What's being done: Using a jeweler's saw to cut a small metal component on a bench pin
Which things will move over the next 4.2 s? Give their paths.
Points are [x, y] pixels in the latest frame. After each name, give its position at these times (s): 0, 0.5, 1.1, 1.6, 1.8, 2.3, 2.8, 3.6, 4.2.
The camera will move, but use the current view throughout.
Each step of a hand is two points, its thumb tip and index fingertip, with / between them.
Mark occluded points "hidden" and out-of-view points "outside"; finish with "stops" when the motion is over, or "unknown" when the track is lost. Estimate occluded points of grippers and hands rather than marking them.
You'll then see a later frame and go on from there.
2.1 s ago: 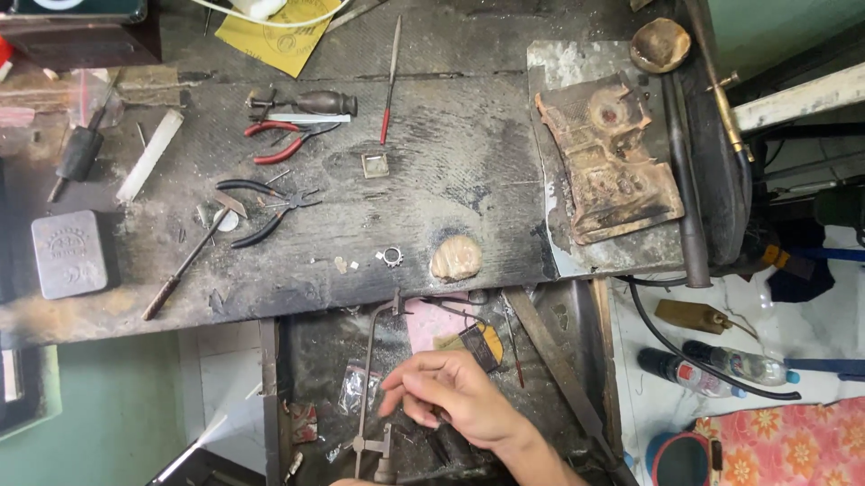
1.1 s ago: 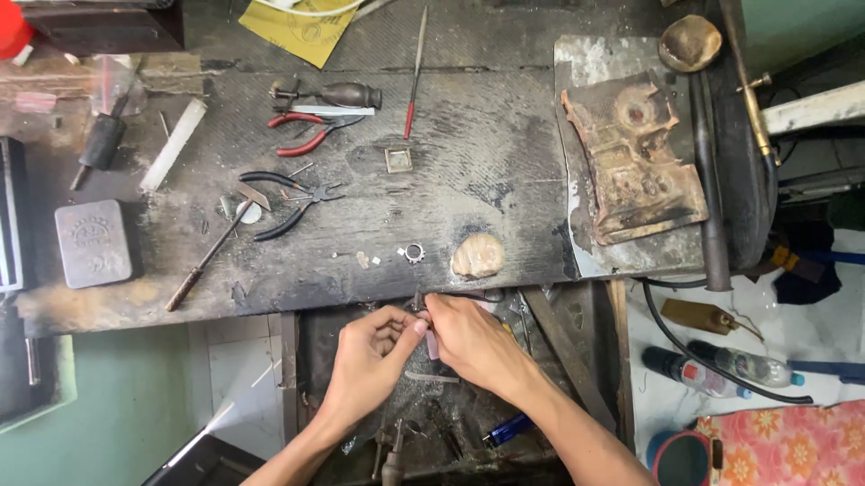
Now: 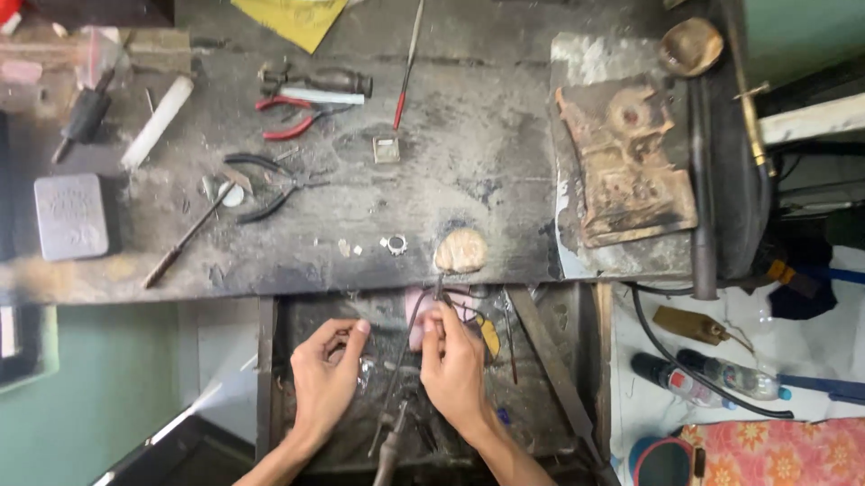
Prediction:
jeweler's saw: [403, 378] [406, 381] [408, 380] [405, 383] [407, 386] [409, 377] [417, 383] [416, 383] [416, 392]
left hand: [364, 326]/[370, 332] [369, 311]/[363, 319] [367, 330]/[369, 334] [90, 214]/[2, 150] [298, 323]/[315, 313] [320, 347]/[364, 317] [446, 316]/[451, 307] [439, 312]/[447, 313] [444, 338]/[444, 340]
right hand: [430, 322]/[422, 323] [442, 395]/[417, 360] [438, 392]/[409, 371] [431, 395]/[409, 373] [419, 398]/[408, 378] [428, 401]/[420, 377] [453, 357]/[448, 346] [470, 353]/[462, 348] [460, 364]/[460, 346]

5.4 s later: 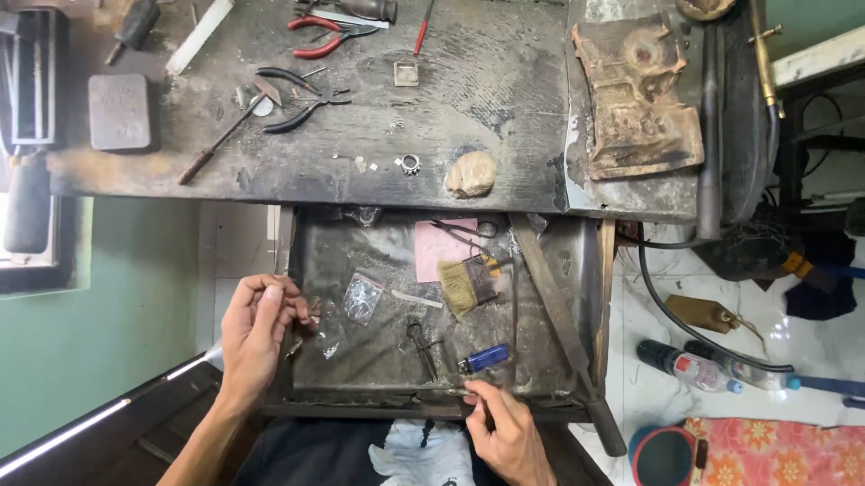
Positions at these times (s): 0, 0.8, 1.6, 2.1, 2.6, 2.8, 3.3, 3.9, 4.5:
jeweler's saw: [511, 331] [500, 361] [488, 364] [494, 337] [497, 339] [494, 339] [450, 320] [397, 298] [390, 297]
thin saw blade: hidden hidden hidden hidden hidden hidden hidden [393, 253] [388, 219]
left hand: [274, 289]/[283, 293] [352, 315]/[378, 304] [332, 290]/[341, 270] [334, 281]/[344, 273] [328, 303]/[337, 317] [303, 306]/[305, 313] [319, 275]/[326, 279] [399, 239]/[399, 240] [395, 251]/[395, 251]
right hand: [480, 407]/[467, 384] [465, 438]/[462, 422] [467, 450]/[459, 430] [480, 424]/[465, 409] [485, 405]/[471, 396] [478, 401]/[470, 392] [451, 414]/[450, 369] [379, 378]/[409, 319] [426, 300]/[431, 271]

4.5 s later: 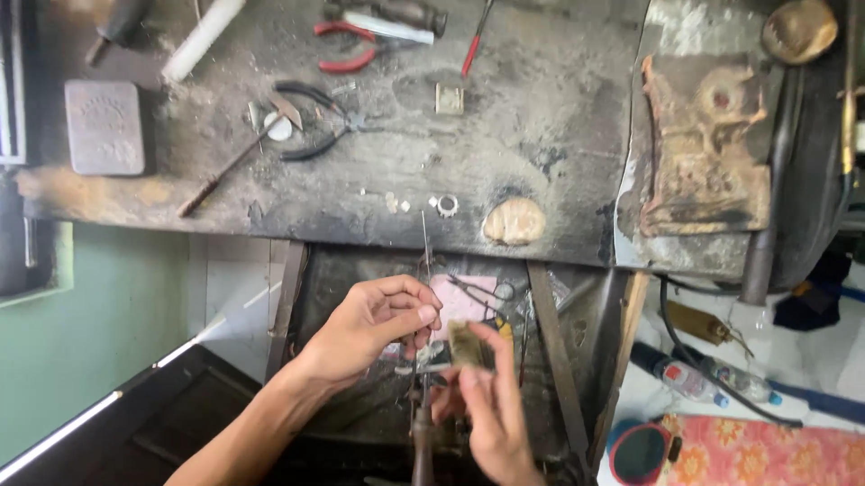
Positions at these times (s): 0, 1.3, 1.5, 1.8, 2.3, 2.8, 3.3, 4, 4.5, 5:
thin saw blade: [427, 277] [426, 314] [425, 311] [427, 308] [425, 307] [424, 306] [425, 304] [426, 304] [422, 307] [421, 312]
left hand: [434, 317]/[433, 314] [426, 366]/[426, 362] [426, 366]/[427, 362] [426, 367]/[423, 366] [431, 375]/[408, 399] [432, 375]/[410, 398] [429, 363]/[418, 382] [431, 369]/[420, 378] [419, 378]/[412, 358] [408, 366]/[412, 373]
right hand: [466, 375]/[467, 330] [442, 397]/[443, 386] [446, 379]/[444, 392] [439, 382]/[443, 399] [434, 383]/[434, 380] [434, 382]/[437, 382] [432, 389]/[438, 378] [435, 379]/[435, 396] [427, 382]/[429, 392] [415, 381]/[420, 389]

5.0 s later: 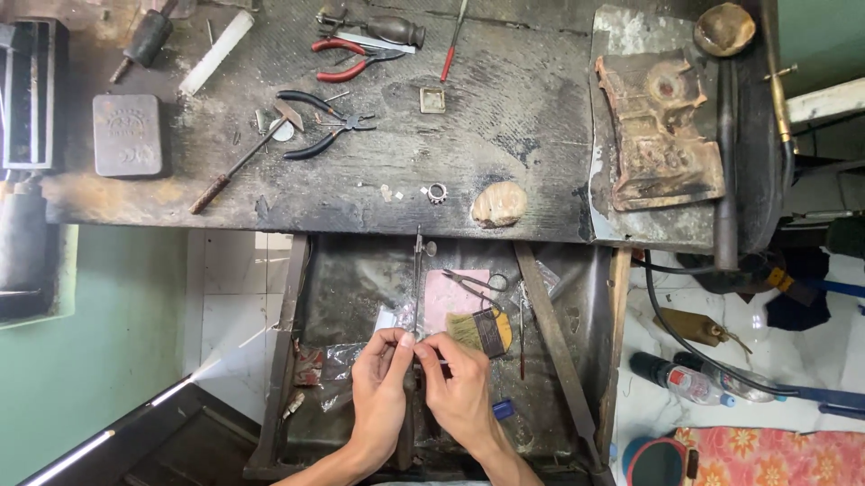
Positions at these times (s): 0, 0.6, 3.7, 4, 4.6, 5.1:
jeweler's saw: [416, 327] [418, 321] [407, 326] [435, 358] [531, 360] [568, 354]
left hand: [409, 337]/[413, 345] [413, 335]/[420, 340] [434, 451]/[402, 462] [429, 450]/[428, 451] [292, 336]/[341, 289] [172, 145]/[170, 57]
right hand: [417, 345]/[422, 357] [423, 341]/[426, 362] [437, 279]/[440, 269] [428, 413]/[437, 426] [487, 433]/[487, 442] [519, 426]/[516, 434]

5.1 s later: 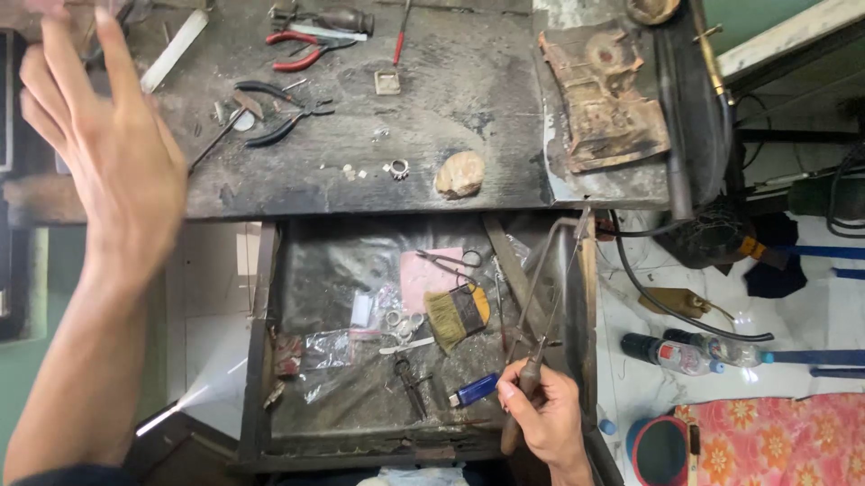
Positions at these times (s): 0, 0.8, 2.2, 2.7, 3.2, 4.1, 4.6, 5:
jeweler's saw: [543, 308] [539, 317] [590, 283] [519, 231] [533, 216] [500, 222] [480, 239] [529, 202]
white wax stick: [173, 51] [173, 51] [173, 51] [173, 51] [173, 51] [435, 240] [364, 168] [315, 122]
toothed silver ring: [399, 169] [399, 169] [399, 169] [399, 169] [399, 169] [399, 169] [399, 169] [418, 176]
left hand: [133, 123]/[124, 34] [390, 217]/[351, 255] [342, 322]/[389, 308] [370, 278]/[361, 265] [196, 106]/[185, 92] [412, 248]/[417, 248] [354, 189]/[357, 178] [396, 177]/[422, 144]
right hand: [503, 382]/[502, 392] [500, 387]/[498, 399] [553, 342]/[534, 339] [498, 309]/[522, 265] [510, 287]/[535, 249] [477, 295]/[493, 262] [471, 298]/[483, 272] [506, 275]/[522, 240]

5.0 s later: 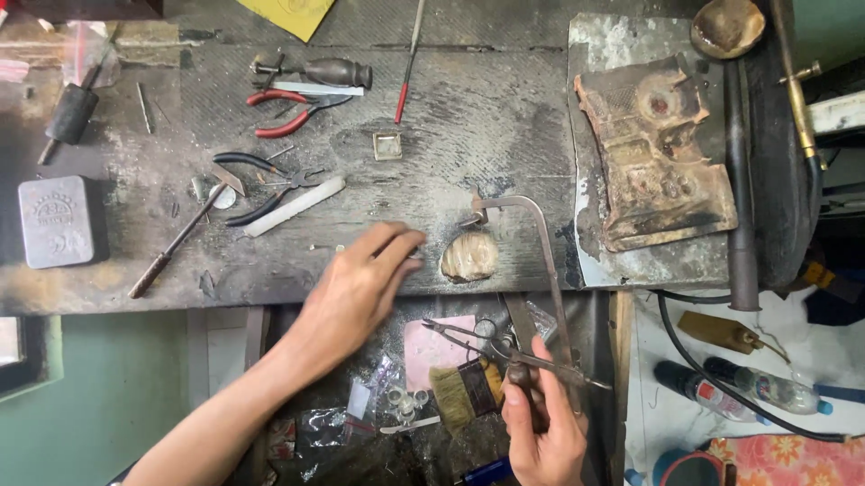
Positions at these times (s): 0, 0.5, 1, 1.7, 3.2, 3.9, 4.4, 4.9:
jeweler's saw: [547, 297] [410, 288] [428, 266] [447, 312] [419, 302] [412, 266] [419, 302] [414, 277]
toothed silver ring: [421, 257] [447, 268] [444, 266] [445, 263] [450, 261] [449, 263] stops
left hand: [389, 271]/[420, 234] [446, 273]/[448, 259] [430, 264]/[435, 277] [435, 269]/[442, 269] [441, 272]/[450, 259] stops
right hand: [515, 389]/[536, 342] [465, 361]/[472, 321] [460, 340]/[460, 305] [469, 386]/[469, 347] [460, 373]/[466, 332] [456, 354]/[461, 313] [464, 377]/[468, 334] [457, 354]/[463, 312]

